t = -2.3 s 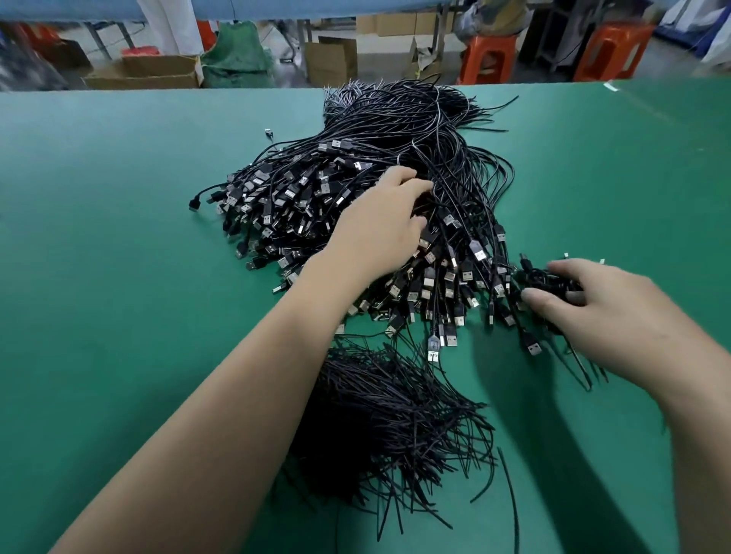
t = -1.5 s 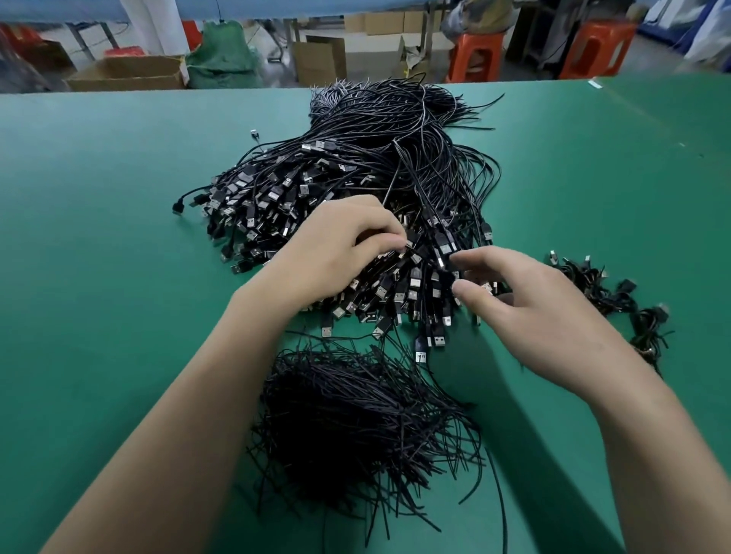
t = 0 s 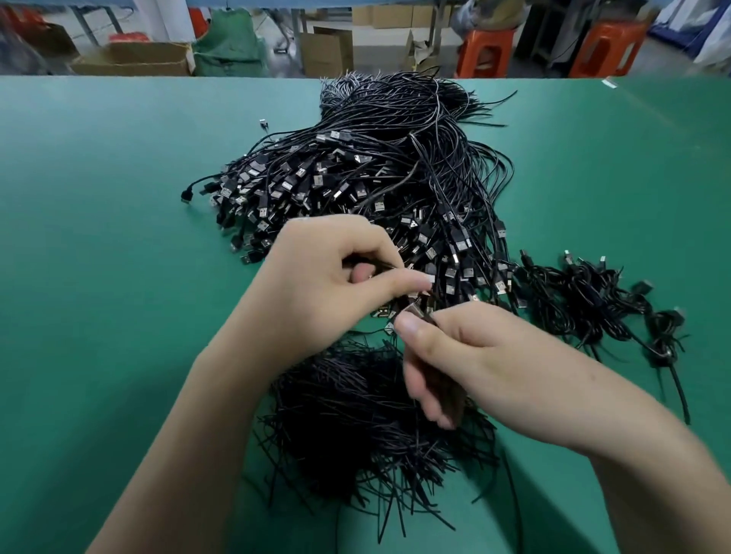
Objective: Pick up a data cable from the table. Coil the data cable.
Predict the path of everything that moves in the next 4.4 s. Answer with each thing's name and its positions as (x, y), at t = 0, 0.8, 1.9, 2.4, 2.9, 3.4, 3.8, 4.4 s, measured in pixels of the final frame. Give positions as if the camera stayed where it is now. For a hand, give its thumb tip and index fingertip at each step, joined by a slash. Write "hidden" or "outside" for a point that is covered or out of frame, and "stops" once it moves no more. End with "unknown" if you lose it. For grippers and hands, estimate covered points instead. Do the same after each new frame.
black USB data cable: (411, 304) (529, 261) (525, 266) (471, 262) (517, 284) (428, 301) (467, 291) (498, 273)
left hand: (429, 283)/(402, 289) (420, 251)/(399, 277) (471, 306)/(433, 335) (403, 241)/(409, 282) (465, 310)/(467, 348) (399, 272)/(382, 311) (450, 283)/(457, 304) (426, 272)/(432, 256)
right hand: (392, 317)/(419, 401) (540, 193)/(534, 278) (557, 188)/(563, 246) (477, 230)/(413, 258) (567, 186)/(551, 195) (408, 297)/(403, 356) (470, 236)/(414, 274) (494, 212)/(494, 280)

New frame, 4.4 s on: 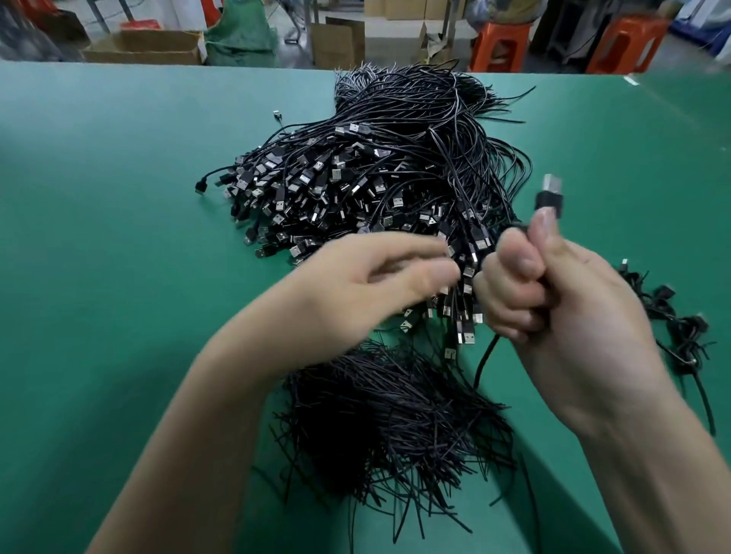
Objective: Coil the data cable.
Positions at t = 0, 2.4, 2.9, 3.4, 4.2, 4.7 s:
black USB data cable: (531, 274) (462, 246) (424, 263) (447, 257) (473, 241) (481, 238)
left hand: (454, 271)/(456, 255) (497, 248)/(491, 262) (432, 227)/(457, 242) (441, 225)/(464, 228) (381, 357)/(379, 360) (365, 349)/(365, 353)

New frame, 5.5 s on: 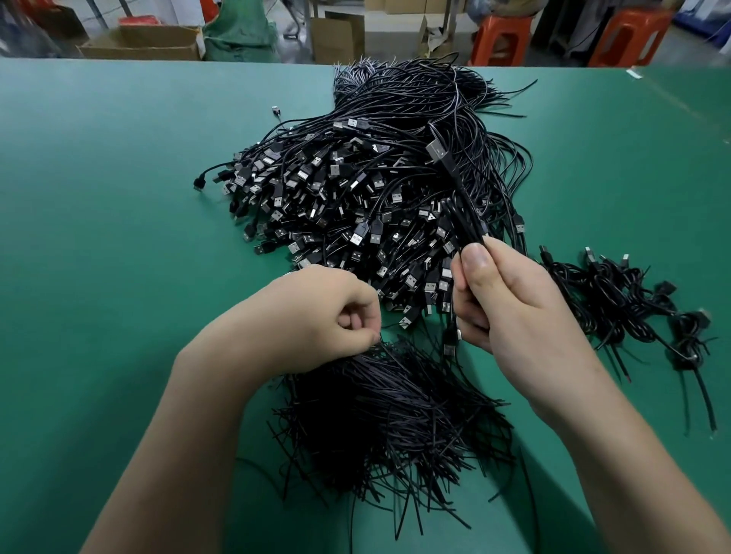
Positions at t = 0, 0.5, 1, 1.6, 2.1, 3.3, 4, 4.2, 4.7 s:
black USB data cable: (473, 238) (442, 251) (461, 248) (452, 254) (440, 254) (445, 258) (444, 275) (449, 268) (467, 239)
black twist tie: (380, 334) (417, 251) (438, 253) (461, 248) (448, 277) (455, 256) (450, 273) (458, 258) (480, 256)
left hand: (373, 332)/(370, 341) (403, 251)/(429, 257) (418, 259)/(450, 250) (437, 260)/(477, 235) (433, 257)/(460, 240) (439, 250)/(466, 258) (444, 270)/(459, 295) (443, 259)/(461, 270) (463, 262)/(473, 254)
right hand: (467, 245)/(462, 296) (441, 258)/(436, 306) (459, 245)/(445, 299) (452, 249)/(450, 314) (444, 250)/(438, 315) (448, 260)/(433, 305) (453, 269)/(461, 274) (461, 253)/(468, 260) (482, 240)/(486, 255)

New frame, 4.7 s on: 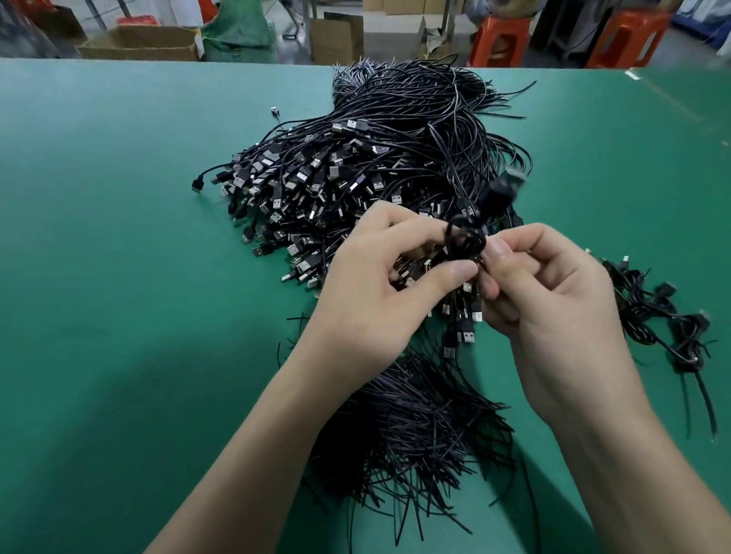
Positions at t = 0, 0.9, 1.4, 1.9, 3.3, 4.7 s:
black USB data cable: (468, 242) (494, 274) (481, 272) (494, 264) (469, 265) (472, 254)
left hand: (464, 266)/(474, 258) (469, 276)/(504, 245) (477, 285)/(455, 227) (471, 280)/(486, 265) (477, 289)/(471, 269) (469, 276)/(461, 242)
right hand: (483, 244)/(487, 258) (483, 270)/(497, 260) (495, 236)/(500, 256) (489, 256)/(499, 254) (487, 252)/(497, 261) (492, 235)/(472, 267)

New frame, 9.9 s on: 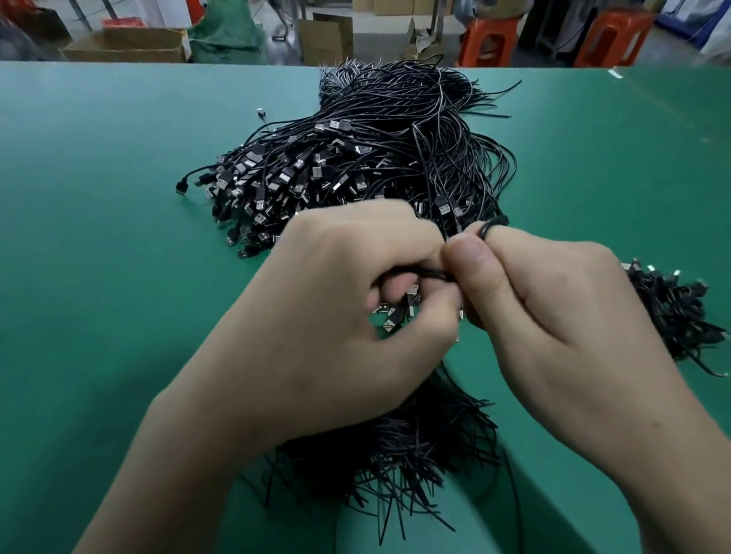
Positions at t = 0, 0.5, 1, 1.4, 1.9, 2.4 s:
black USB data cable: hidden hidden (546, 274) (470, 323) (533, 267) (449, 317)

